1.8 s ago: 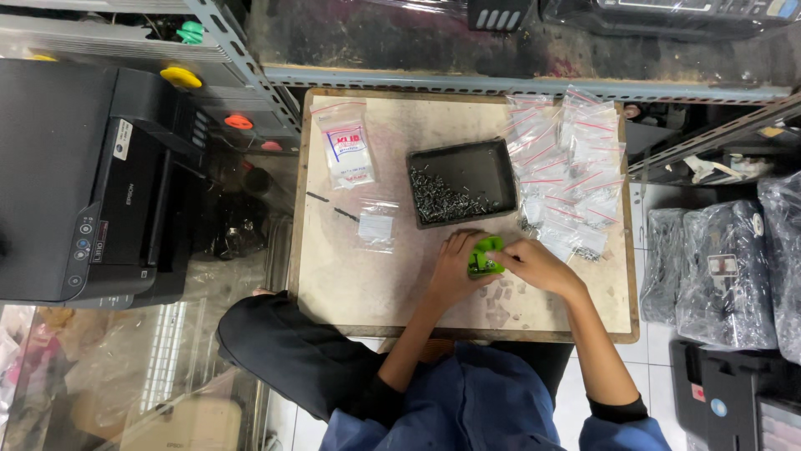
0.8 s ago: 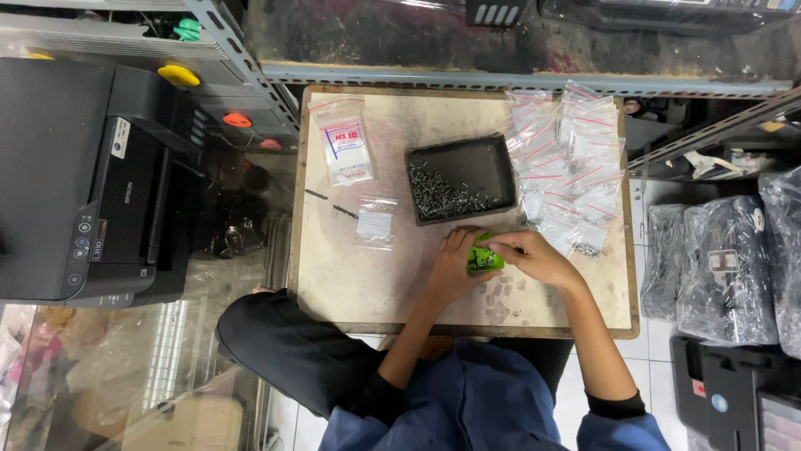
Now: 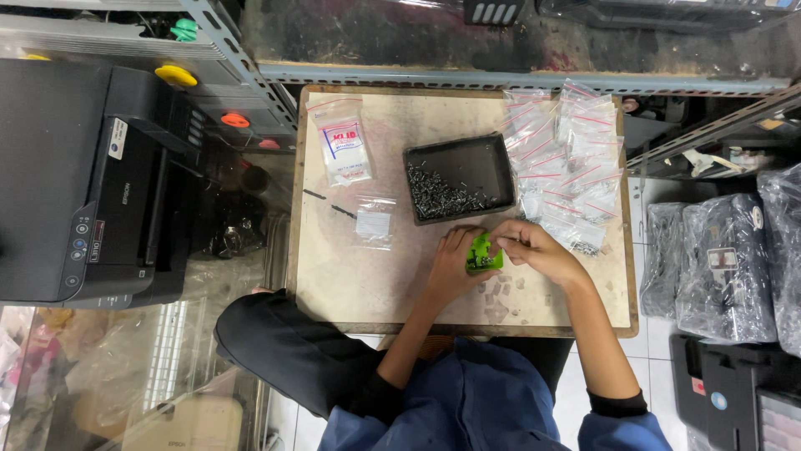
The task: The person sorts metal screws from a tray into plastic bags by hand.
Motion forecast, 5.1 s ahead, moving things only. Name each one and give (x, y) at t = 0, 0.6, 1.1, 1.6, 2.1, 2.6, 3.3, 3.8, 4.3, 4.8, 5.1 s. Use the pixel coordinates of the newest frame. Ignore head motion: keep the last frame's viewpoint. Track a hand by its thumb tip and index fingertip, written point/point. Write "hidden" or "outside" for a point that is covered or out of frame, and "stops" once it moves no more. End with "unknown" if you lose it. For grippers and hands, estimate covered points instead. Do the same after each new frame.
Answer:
small green plastic cup: (483, 254) (483, 254) (485, 256) (472, 260) (477, 258) (479, 260) (475, 260) (473, 260) (468, 262) (477, 256) (477, 256)
handful of metal screws: hidden hidden hidden hidden (504, 248) (510, 254) hidden hidden (498, 258) (490, 267) hidden
left hand: (500, 274)/(484, 233) (500, 274)/(483, 234) (499, 275)/(483, 237) (493, 280)/(479, 238) (489, 277)/(478, 243) (491, 279)/(479, 236) (493, 279)/(477, 236) (488, 277)/(478, 234) (475, 282)/(475, 241) (493, 279)/(477, 236) (493, 281)/(479, 237)
right hand: (498, 241)/(488, 240) (497, 240)/(490, 245) (494, 230)/(485, 232) (468, 239)/(479, 255) (482, 234)/(482, 255) (488, 239)/(485, 243) (494, 251)/(484, 236) (491, 248)/(477, 235) (503, 246)/(490, 236) (490, 247)/(482, 271) (485, 251)/(494, 277)

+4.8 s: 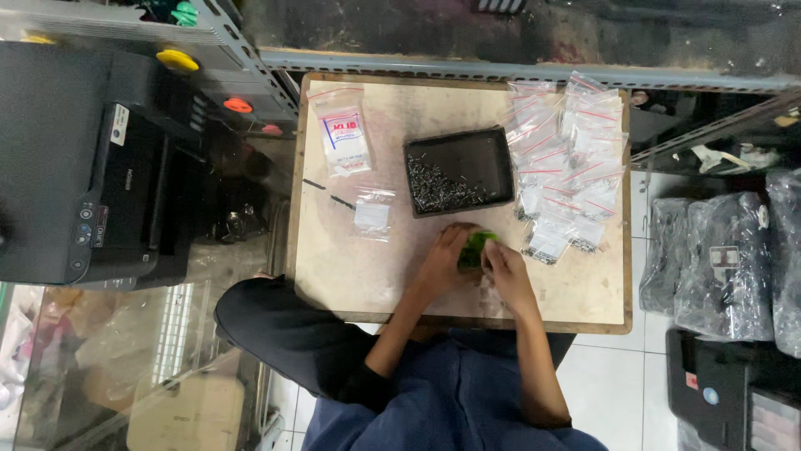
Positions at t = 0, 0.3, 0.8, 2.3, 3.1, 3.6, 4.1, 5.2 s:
handful of metal screws: (487, 262) hidden hidden hidden hidden (509, 260) (512, 262) hidden
right hand: (488, 242)/(479, 265) (483, 246)/(491, 272) (490, 245)/(496, 276) (483, 244)/(493, 268) (505, 250)/(496, 260) (486, 243)/(496, 264) (494, 250)/(494, 264) (501, 240)/(490, 255)

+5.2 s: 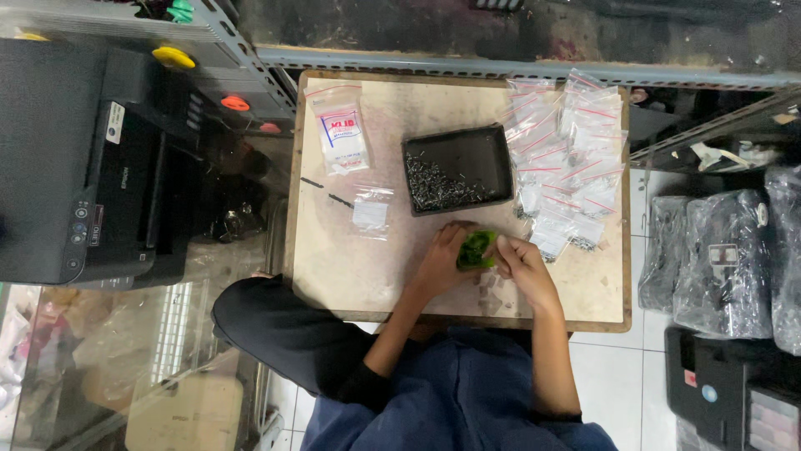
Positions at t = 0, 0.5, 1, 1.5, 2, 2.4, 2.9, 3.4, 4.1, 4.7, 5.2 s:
handful of metal screws: hidden hidden hidden hidden hidden (507, 245) (506, 210) (494, 164) hidden hidden hidden
left hand: (489, 270)/(475, 227) (490, 272)/(478, 224) (490, 272)/(477, 226) (488, 270)/(479, 228) (489, 271)/(476, 225) (490, 273)/(476, 226) (490, 272)/(481, 225) (491, 272)/(484, 225) (491, 271)/(483, 224) (472, 277)/(467, 229) (404, 203)/(346, 181)
right hand: (500, 238)/(489, 253) (496, 238)/(496, 260) (494, 241)/(490, 247) (494, 236)/(486, 249) (494, 248)/(481, 228) (513, 238)/(507, 221) (508, 206)/(499, 179) (491, 158)/(478, 146) (490, 198)/(506, 229) (489, 247)/(486, 250) (515, 242)/(512, 241)

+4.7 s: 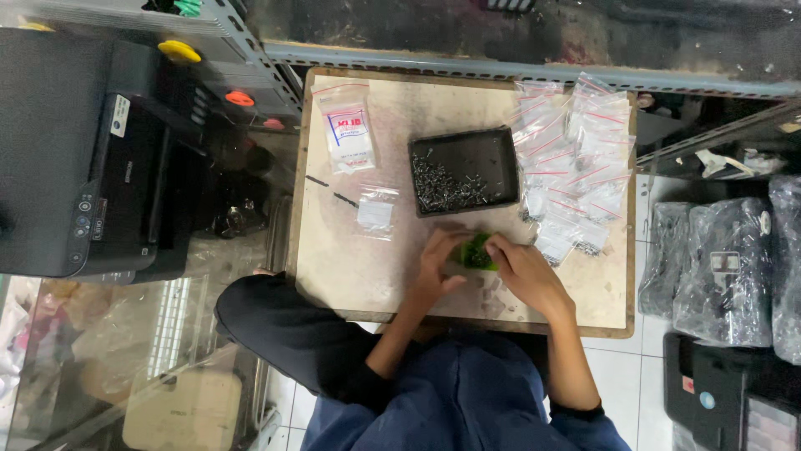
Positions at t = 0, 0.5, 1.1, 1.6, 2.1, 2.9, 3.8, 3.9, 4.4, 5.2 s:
small green plastic cup: (478, 252) (480, 251) (480, 251) (480, 251) (480, 251) (480, 251) (480, 251) (480, 251) (480, 251) (496, 251)
small clear zip bag with white label: (376, 213) (380, 203) (400, 228) (468, 280) (476, 283) (465, 298) (466, 294) (471, 295) (465, 279) (439, 236)
left hand: (475, 281)/(471, 232) (407, 204)/(349, 180) (420, 235)/(375, 197) (470, 299)/(465, 237) (472, 295)/(473, 240) (482, 314)/(486, 266) (473, 336)/(468, 297) (480, 331)/(470, 291) (475, 283)/(465, 274) (459, 236)/(447, 221)
right hand: (492, 250)/(489, 253) (517, 245)/(514, 245) (478, 281)/(505, 223) (482, 289)/(488, 275) (485, 281)/(490, 278) (476, 304)/(476, 298) (465, 322)/(450, 300) (456, 325)/(455, 307) (475, 304)/(459, 276) (484, 273)/(514, 234)

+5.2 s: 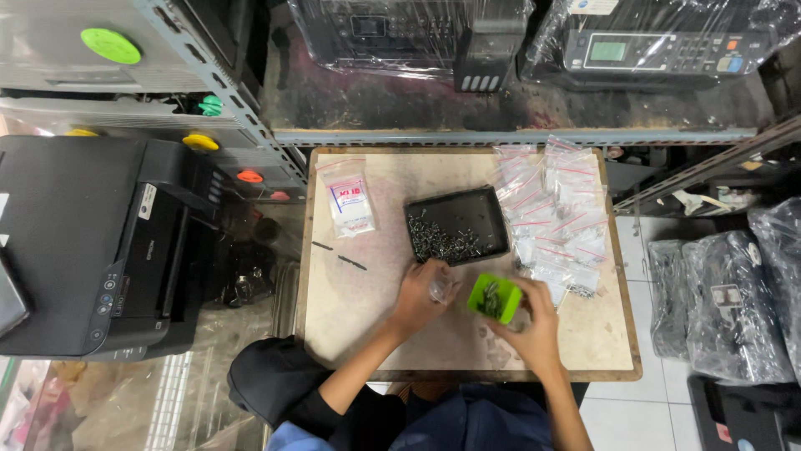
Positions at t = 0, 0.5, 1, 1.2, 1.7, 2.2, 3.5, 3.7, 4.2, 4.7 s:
small green plastic cup: (494, 298) (469, 285) (451, 289) (468, 282) (491, 291) stops
small clear zip bag with white label: (441, 288) (447, 298) (445, 298) (444, 298) (445, 313) (477, 322) (492, 345) (486, 351) (485, 349) (541, 324)
left hand: (459, 286)/(447, 274) (460, 307)/(453, 273) (460, 296)/(455, 270) (458, 298)/(454, 275) (458, 306)/(474, 258) (474, 312)/(476, 309) (484, 337)/(476, 335) (479, 343)/(474, 347) (483, 349)/(474, 342) (477, 325)/(470, 291)
right hand: (486, 320)/(510, 280) (466, 307)/(468, 265) (456, 305)/(432, 300) (467, 302)/(472, 279) (491, 317)/(528, 278) (491, 319)/(495, 313) (498, 339)/(504, 341) (480, 355)/(490, 344) (478, 352)/(509, 357) (558, 324)/(555, 324)

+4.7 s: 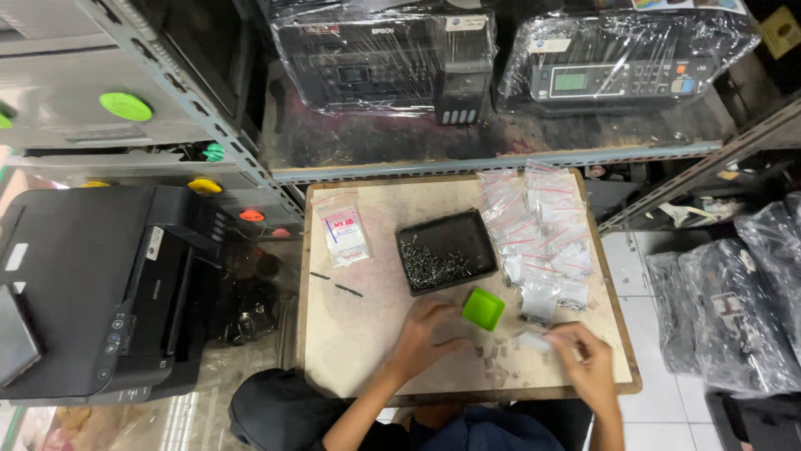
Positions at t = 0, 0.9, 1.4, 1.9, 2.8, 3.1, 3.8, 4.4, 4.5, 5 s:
small clear zip bag with white label: (533, 338) (529, 293) (522, 290) stops
bunch of filled zip bags: (556, 284) (556, 284) (571, 294) (574, 277) (585, 259) (574, 247) (573, 262) stops
left hand: (469, 342)/(461, 309) (462, 325)/(461, 312) (467, 328)/(462, 312) (467, 327)/(462, 310) (466, 328)/(462, 313) (468, 328)/(463, 312) (473, 340)/(454, 311) (465, 344)/(456, 311) (466, 343)/(455, 310) (470, 336)/(456, 312)
right hand: (549, 337)/(546, 337) (519, 312)/(542, 291) (556, 312)/(604, 300) (543, 291)/(599, 282) (571, 266)/(612, 259) (547, 261)/(603, 243) (431, 280)/(424, 262) (396, 287)/(407, 268) (395, 285)/(407, 269) (412, 245)/(422, 268)

